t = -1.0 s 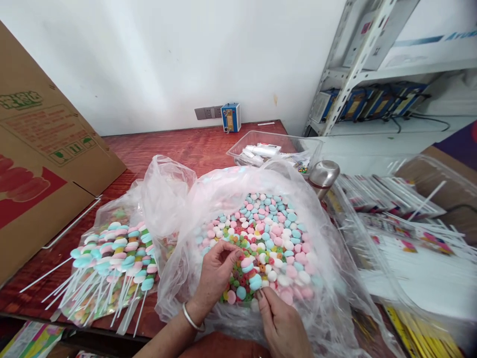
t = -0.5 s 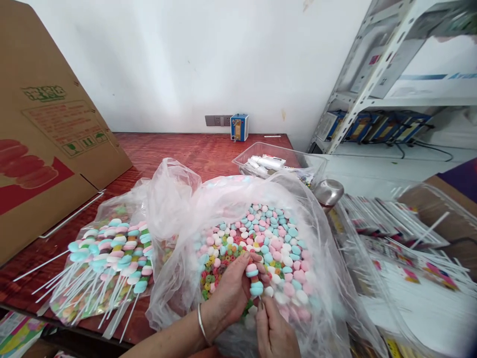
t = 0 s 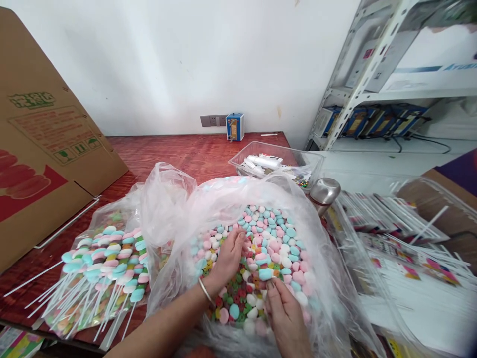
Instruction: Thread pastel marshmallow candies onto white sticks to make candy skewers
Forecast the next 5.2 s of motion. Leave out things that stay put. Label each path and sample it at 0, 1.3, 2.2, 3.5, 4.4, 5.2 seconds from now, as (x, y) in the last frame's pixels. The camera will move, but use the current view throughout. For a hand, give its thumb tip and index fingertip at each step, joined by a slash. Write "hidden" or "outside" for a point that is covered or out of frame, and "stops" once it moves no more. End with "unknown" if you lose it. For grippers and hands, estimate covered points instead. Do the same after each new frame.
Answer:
pastel marshmallow skewer on a white stick: (265, 268) (266, 270) (291, 261) (280, 265) (280, 282) (275, 291)
left hand: (244, 235)/(250, 238) (243, 234)/(248, 231) (235, 276)/(241, 275) (268, 281)/(276, 280) (267, 262)/(261, 256) (264, 262)/(260, 255)
right hand: (268, 282)/(258, 282) (271, 287)/(263, 295) (289, 278)/(281, 277) (280, 281)/(273, 286) (289, 303)/(276, 299) (285, 314)/(276, 324)

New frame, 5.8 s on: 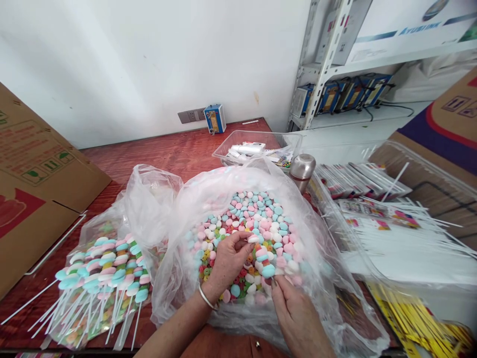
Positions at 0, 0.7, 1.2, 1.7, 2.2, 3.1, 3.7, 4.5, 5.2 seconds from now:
pastel marshmallow skewer on a white stick: (265, 264) (258, 252) (231, 257) (65, 245) (103, 276) hidden hidden hidden hidden
white skewer stick with marshmallows: hidden hidden hidden hidden hidden (268, 283) (251, 272) (275, 254) (272, 255)
pink and white marshmallow: (253, 239) (249, 234) (225, 242) (64, 244) (104, 270) hidden hidden hidden hidden
left hand: (255, 244)/(254, 237) (244, 230)/(246, 231) (218, 224)/(224, 235) (89, 233)/(71, 236) (122, 255)/(120, 248) (210, 342)/(220, 350) (241, 263)/(245, 261) (249, 241)/(249, 243) (255, 221)/(260, 222)
right hand: (273, 282)/(267, 295) (265, 270)/(258, 276) unknown

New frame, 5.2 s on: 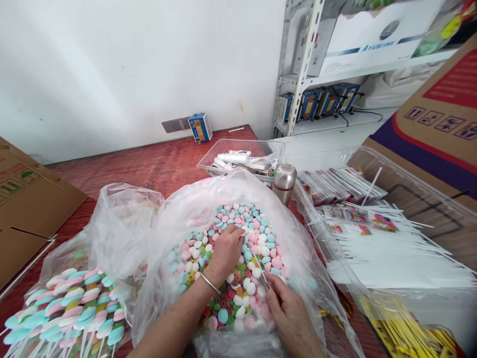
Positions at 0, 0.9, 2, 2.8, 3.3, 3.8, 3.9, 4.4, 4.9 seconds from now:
white skewer stick with marshmallows: (261, 271) (263, 271) (257, 264) (243, 276) (239, 284) (239, 291) (238, 295) (241, 297) (238, 316)
blue and white marshmallow: hidden (244, 238) (247, 246) (243, 276) (240, 285) (240, 291) (238, 295) (242, 297) (239, 317)
left hand: (242, 236)/(247, 236) (243, 243)/(245, 235) (250, 250)/(251, 244) (207, 257)/(214, 248) (214, 272)/(219, 273) (220, 280)/(224, 279) (216, 276)/(223, 275) (213, 287)/(219, 291) (214, 310)/(218, 317)
right hand: (269, 286)/(260, 276) (270, 284)/(261, 274) (263, 274)/(253, 260) (250, 289)/(246, 289) (249, 297)/(244, 303) (249, 306)/(245, 313) (249, 309)/(245, 316) (252, 313)/(248, 317) (252, 333)/(245, 337)

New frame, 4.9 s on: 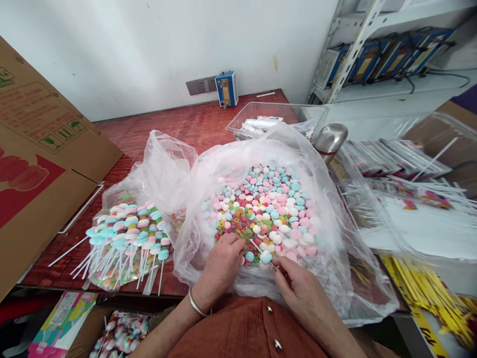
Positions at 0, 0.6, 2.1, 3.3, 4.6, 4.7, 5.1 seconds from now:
white skewer stick with marshmallows: (265, 257) (261, 261) (284, 239) (280, 238) (296, 214) (293, 218) (278, 236)
blue and white marshmallow: (266, 258) (262, 263) (285, 241) (281, 240) (296, 212) (292, 216) (278, 236)
pink and white marshmallow: hidden hidden hidden hidden (277, 217) (268, 211) (262, 206)
left hand: (243, 250)/(245, 256) (243, 246)/(245, 247) (260, 203)/(263, 206) (276, 203)/(274, 201) (281, 220)/(278, 213) (273, 211)/(270, 208) (266, 208)/(262, 203)
right hand: (279, 269)/(271, 272) (275, 275)/(269, 279) (286, 246)/(284, 256) (282, 244)/(283, 256) (284, 220)/(284, 219) unknown

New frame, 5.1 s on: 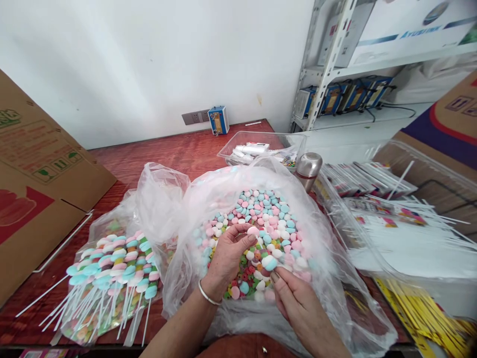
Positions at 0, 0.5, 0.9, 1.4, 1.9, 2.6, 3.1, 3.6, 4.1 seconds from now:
white skewer stick with marshmallows: (270, 263) (271, 264) (268, 260) (269, 252) (245, 257) (253, 267) (259, 301) (258, 301) (253, 300)
blue and white marshmallow: (270, 263) (271, 264) (269, 260) (269, 253) (247, 257) (255, 269) (260, 303) (260, 302) (255, 303)
pink and white marshmallow: (253, 232) (258, 236) (259, 236) (263, 241) (239, 244) (247, 254) (249, 290) (248, 289) (243, 291)
left hand: (256, 234)/(252, 228) (259, 240)/(256, 231) (261, 242)/(259, 234) (265, 246)/(264, 240) (239, 234)/(246, 238) (211, 256)/(217, 248) (227, 282)/(231, 275) (226, 275)/(229, 274) (225, 279)/(228, 277)
right hand: (269, 273)/(269, 292) (271, 271)/(264, 282) (268, 266)/(260, 275) (266, 258)/(263, 270) (256, 272)/(251, 280) (259, 281)/(257, 291) (269, 311)/(267, 322) (273, 314)/(267, 321) (267, 314)/(262, 323)

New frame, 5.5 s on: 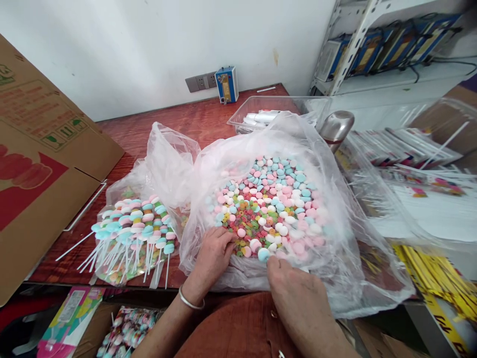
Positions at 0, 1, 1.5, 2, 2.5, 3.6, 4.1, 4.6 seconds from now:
white skewer stick with marshmallows: (262, 253) (260, 255) (260, 251) (257, 251) (256, 249) (261, 250) (266, 243) (270, 226)
blue and white marshmallow: (263, 255) (262, 257) (262, 252) (259, 254) (258, 252) (264, 252) (267, 247) (271, 229)
pink and white marshmallow: (255, 245) (251, 245) (252, 240) (249, 242) (247, 240) (252, 240) (261, 233) (268, 218)
left hand: (236, 243)/(239, 241) (240, 234)/(235, 234) (238, 230)/(237, 228) (243, 236)/(241, 235) (234, 226)/(241, 231) (245, 234)/(242, 230) (257, 217)/(268, 228) unknown
right hand: (287, 272)/(274, 275) (277, 264)/(275, 279) (276, 261)/(272, 270) (271, 262)/(269, 276) (267, 259)/(264, 273) (272, 261)/(270, 274) (275, 258)/(267, 263) (276, 235)/(266, 236)

